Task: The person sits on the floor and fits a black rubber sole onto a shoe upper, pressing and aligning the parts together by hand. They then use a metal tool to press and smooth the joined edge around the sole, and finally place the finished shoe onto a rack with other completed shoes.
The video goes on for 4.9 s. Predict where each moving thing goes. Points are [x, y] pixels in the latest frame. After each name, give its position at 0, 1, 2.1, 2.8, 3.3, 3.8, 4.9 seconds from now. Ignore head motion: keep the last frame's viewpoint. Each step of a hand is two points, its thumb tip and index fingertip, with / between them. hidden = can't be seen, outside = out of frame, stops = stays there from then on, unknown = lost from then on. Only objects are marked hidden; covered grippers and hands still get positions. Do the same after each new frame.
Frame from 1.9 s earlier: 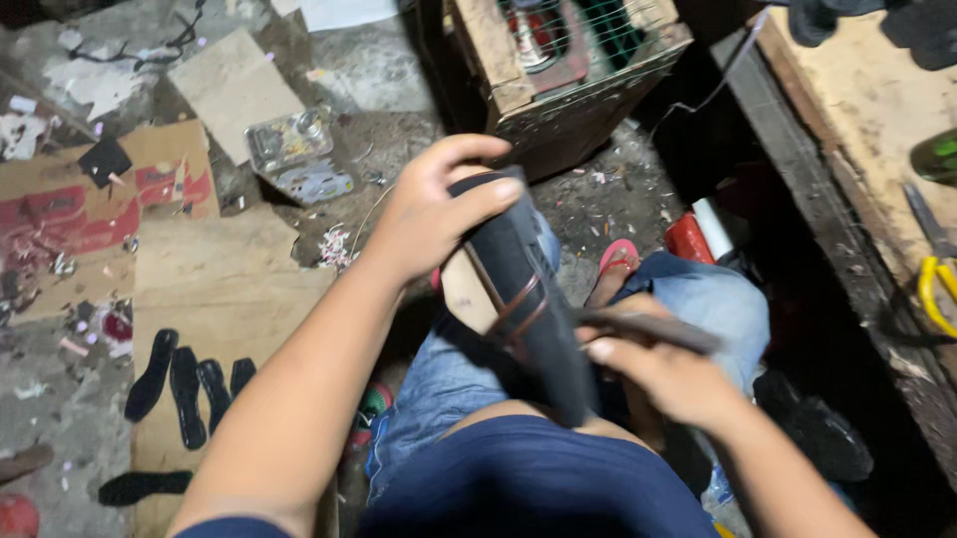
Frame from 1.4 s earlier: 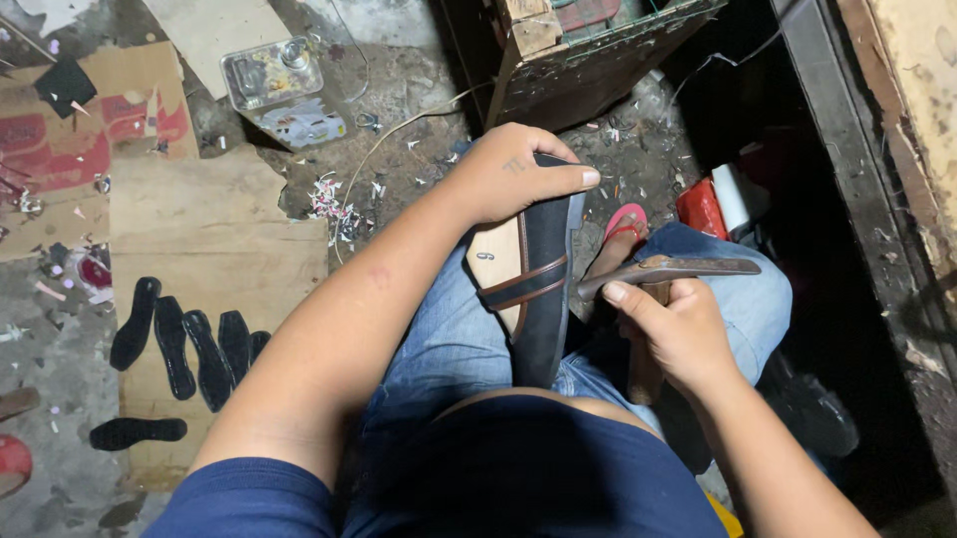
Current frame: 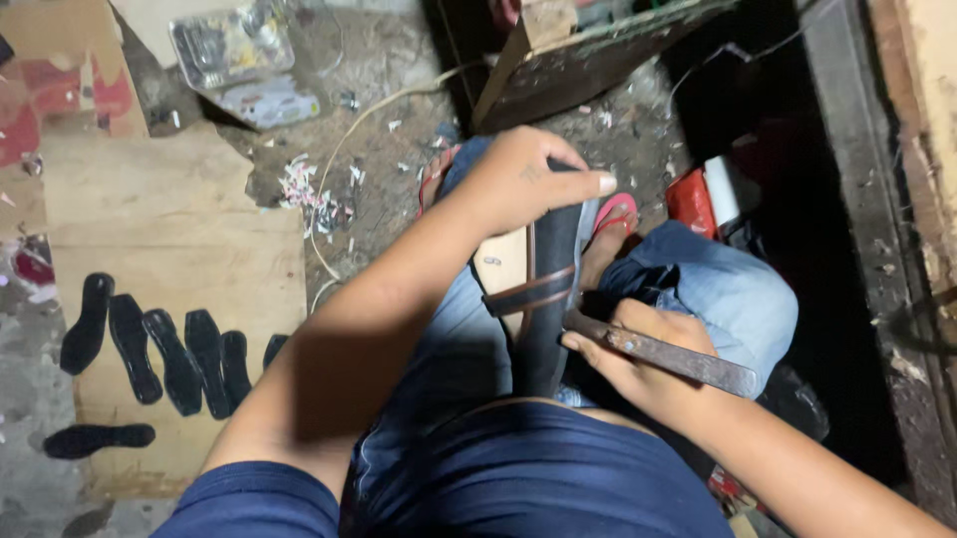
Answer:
black strapped shoe on a wooden last: [538, 276] [544, 240] [539, 188] [551, 158] [547, 132] [540, 118] [687, 262]
cobbler's hammer with wooden handle: [646, 348] [665, 192] [665, 190] [686, 131] [679, 100] [673, 59] [802, 402]
left hand: [605, 190]/[584, 181] [612, 139]/[572, 137] [566, 119]/[575, 108] [576, 92]/[587, 81] [569, 76]/[581, 67] [563, 73]/[575, 63] [696, 323]/[741, 192]
right hand: [572, 350]/[624, 353] [591, 234]/[622, 230] [603, 187]/[642, 175] [612, 142]/[652, 139] [613, 114]/[651, 107] [612, 87]/[634, 71] [750, 371]/[775, 358]

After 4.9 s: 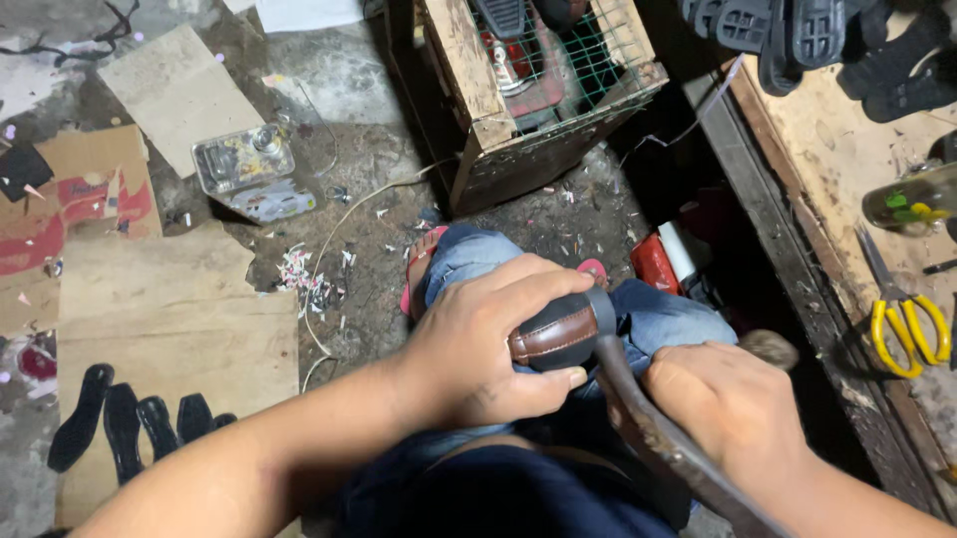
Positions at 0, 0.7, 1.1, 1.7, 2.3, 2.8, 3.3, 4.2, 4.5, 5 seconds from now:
black strapped shoe on a wooden last: [556, 336] [565, 314] [557, 320] [553, 312] [598, 333] [594, 387] [575, 396] [577, 394] [571, 420] [519, 402]
cobbler's hammer with wooden handle: [668, 445] [726, 404] [706, 405] [765, 424] [765, 431] [779, 481] [763, 455] [755, 467] [777, 451] [736, 537]
left hand: [570, 384]/[584, 283] [574, 367]/[590, 269] [575, 362]/[590, 273] [571, 364]/[590, 269] [620, 378]/[633, 303] [615, 426]/[635, 349] [596, 430]/[622, 363] [600, 431]/[622, 356] [587, 462]/[610, 387] [462, 358]/[501, 341]
right hand: [629, 422]/[645, 409] [648, 377]/[696, 379] [611, 370]/[662, 371] [681, 435]/[695, 336] [677, 416]/[672, 353] [680, 472]/[662, 403] [661, 446]/[637, 393] [660, 454]/[631, 389] [665, 458]/[643, 400] [648, 525]/[624, 456]

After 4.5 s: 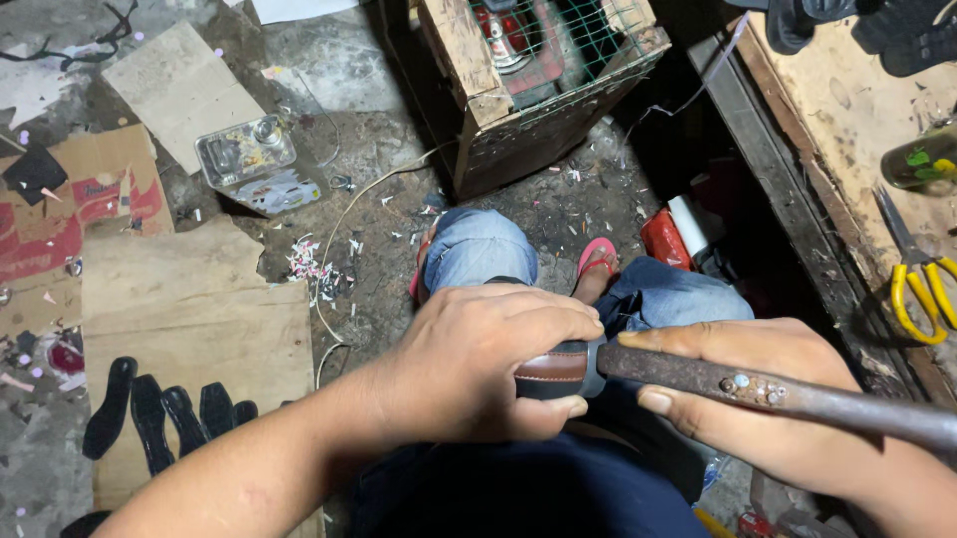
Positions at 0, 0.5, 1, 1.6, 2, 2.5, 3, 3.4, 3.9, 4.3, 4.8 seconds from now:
black strapped shoe on a wooden last: [553, 369] [510, 362] [582, 310] [588, 300] [590, 276] [595, 283] [601, 283] [605, 271] [610, 277] stops
cobbler's hammer with wooden handle: [760, 392] [718, 476] [693, 469] [670, 425] [649, 405] [673, 414] [678, 408] [655, 396] [670, 389] [682, 371] [673, 379]
left hand: [571, 409]/[590, 334] [452, 319]/[492, 304] [564, 308]/[594, 308] [576, 293]/[598, 293] [577, 279]/[594, 279] [580, 294]/[595, 285] [581, 303]/[603, 291] [579, 295]/[593, 276] [578, 306]/[601, 285] stops
right hand: [650, 405]/[628, 350] [633, 469]/[608, 403] [636, 448]/[643, 403] [635, 394]/[644, 362] [626, 365]/[622, 346] [633, 388]/[640, 357] [636, 388]/[636, 359] [624, 376]/[619, 346] [631, 373]/[627, 353] [637, 357]/[635, 339] [627, 371]/[634, 354]

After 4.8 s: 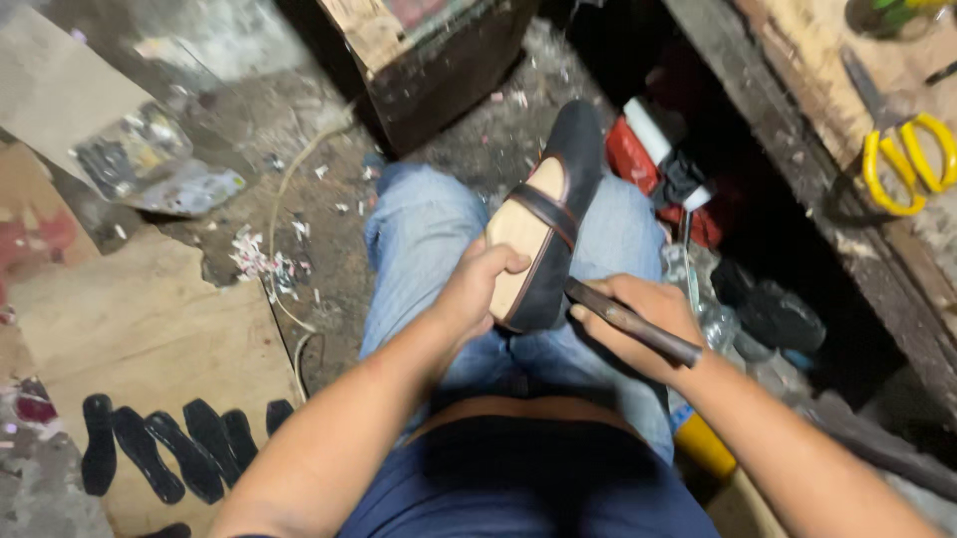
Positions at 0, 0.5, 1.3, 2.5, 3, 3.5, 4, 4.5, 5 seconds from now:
black strapped shoe on a wooden last: [546, 221] [422, 269] [505, 361] [468, 475] [452, 466] [464, 464] [469, 446] [464, 443] [457, 435]
cobbler's hammer with wooden handle: [628, 320] [611, 358] hidden [705, 520] outside [688, 527] [691, 504] [690, 468] [719, 508]
left hand: [520, 258]/[542, 227] [366, 290]/[412, 230] outside/[411, 275] [444, 353]/[379, 275] [421, 342]/[374, 272] [440, 350]/[400, 274] [447, 324]/[419, 264] [438, 321]/[413, 269] [414, 302]/[401, 262]
right hand: [577, 321]/[584, 300] [616, 385]/[641, 340] [617, 516]/[598, 357] outside/[669, 490] outside outside outside/[651, 512] [676, 504]/[645, 481] [678, 537]/[673, 515]

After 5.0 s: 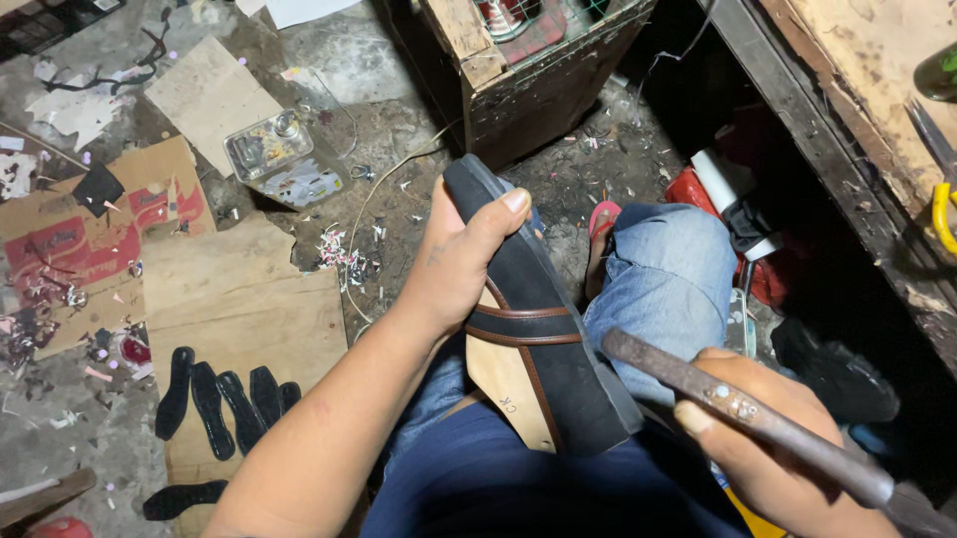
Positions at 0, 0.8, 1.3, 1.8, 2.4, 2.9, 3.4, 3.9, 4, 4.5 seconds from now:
black strapped shoe on a wooden last: [526, 314] [536, 308] [557, 311] [513, 289] [500, 241] [502, 203] [504, 196] [507, 207] [500, 210] [505, 195]
cobbler's hammer with wooden handle: [733, 403] [661, 359] [731, 285] [628, 270] [564, 182] [593, 214] [590, 170] [606, 136] [624, 156] [585, 86]
left hand: [516, 196]/[504, 184] [487, 159]/[509, 167] [530, 156]/[538, 156] [515, 165]/[521, 175] [516, 132]/[519, 149] [506, 106]/[509, 118] [509, 100]/[509, 113] [512, 94]/[511, 104] [511, 102]/[505, 113] [482, 76]/[500, 100]
right hand: [695, 425]/[693, 412] [602, 348]/[628, 330] [661, 276]/[680, 257] [599, 282]/[606, 263] [542, 227]/[558, 241] [553, 225]/[566, 218] [548, 180]/[563, 175] [557, 158]/[572, 155] [577, 177]/[590, 173] [535, 107]/[553, 112]

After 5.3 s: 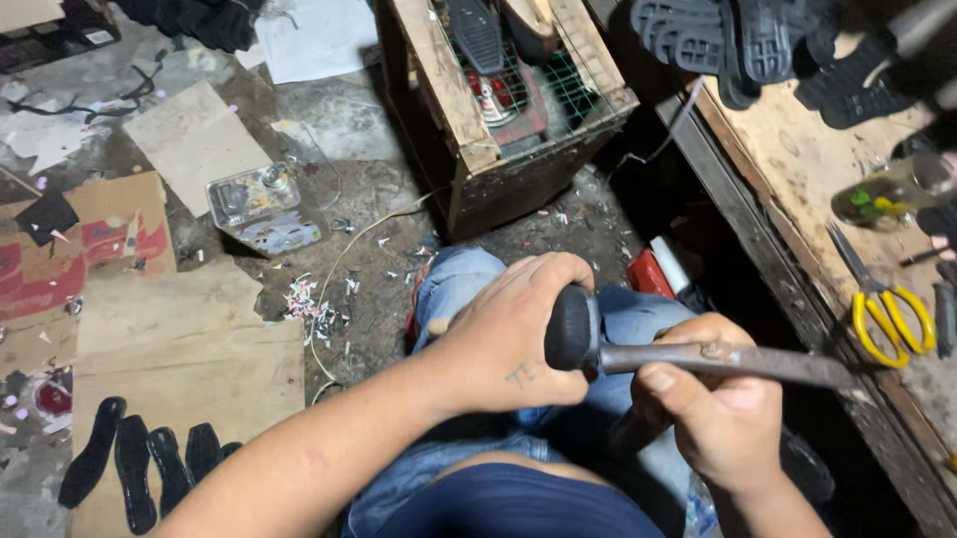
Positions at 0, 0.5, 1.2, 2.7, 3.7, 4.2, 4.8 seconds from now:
black strapped shoe on a wooden last: [565, 329] [563, 388] [555, 397] [615, 321] [590, 328] [584, 324] [578, 326]
cobbler's hammer with wooden handle: [715, 359] [722, 432] [688, 474] [738, 393] [653, 367] [642, 344] [631, 342]
left hand: [580, 378]/[584, 282] [590, 433]/[592, 351] [523, 442]/[562, 363] [608, 316]/[665, 305] [550, 304]/[533, 284] [544, 298]/[518, 275] [526, 346]/[521, 286]
right hand: [661, 379]/[671, 364] [636, 421]/[667, 415] [647, 466]/[679, 443] [721, 417]/[731, 409] [648, 423]/[671, 418] [640, 421]/[658, 415] [638, 421]/[643, 394]

